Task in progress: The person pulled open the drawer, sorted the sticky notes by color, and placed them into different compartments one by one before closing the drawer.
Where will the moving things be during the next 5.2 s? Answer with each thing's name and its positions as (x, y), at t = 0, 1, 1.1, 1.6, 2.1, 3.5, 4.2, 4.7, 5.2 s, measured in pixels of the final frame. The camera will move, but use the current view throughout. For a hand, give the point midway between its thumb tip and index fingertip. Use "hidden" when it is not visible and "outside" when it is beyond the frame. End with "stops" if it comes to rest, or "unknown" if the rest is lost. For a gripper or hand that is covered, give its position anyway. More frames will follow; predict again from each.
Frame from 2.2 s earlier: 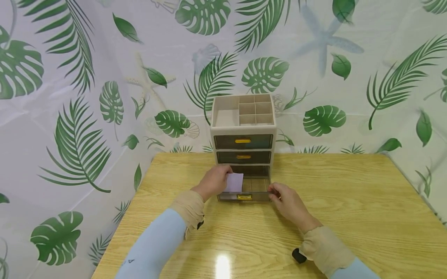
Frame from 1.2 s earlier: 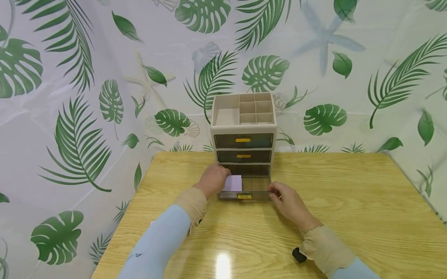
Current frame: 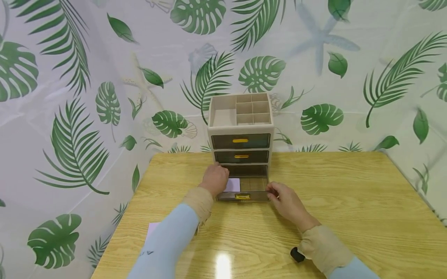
purple sticky note pad: (152, 229) (152, 229) (152, 229) (152, 229) (158, 238) (186, 230) (197, 229) stops
left hand: (230, 174) (204, 189) (199, 193) (187, 210) (181, 224) (204, 216) (208, 214) (204, 216) (204, 210)

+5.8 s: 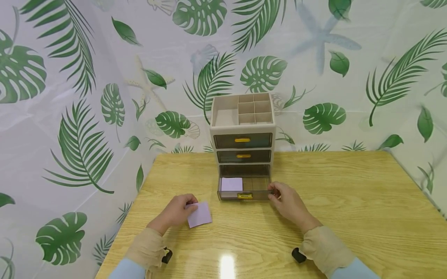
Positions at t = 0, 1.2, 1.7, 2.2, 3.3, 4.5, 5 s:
purple sticky note pad: (198, 215) (226, 171) (233, 175) (234, 179) (234, 180) (229, 178) (229, 178)
left hand: (207, 200) (232, 162) (240, 166) (241, 171) (236, 175) (226, 191) (227, 194)
right hand: (271, 189) (271, 188) (272, 188) (272, 188) (272, 188) (280, 195) (275, 193)

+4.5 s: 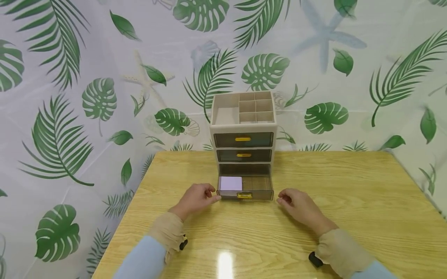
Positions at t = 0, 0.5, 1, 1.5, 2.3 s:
translucent drawer with gold handle: (244, 188) (245, 188) (245, 188) (244, 185) (244, 175)
left hand: (225, 190) (227, 194) (226, 191) (226, 187) (227, 178)
right hand: (280, 195) (275, 193) (274, 192) (274, 189) (273, 179)

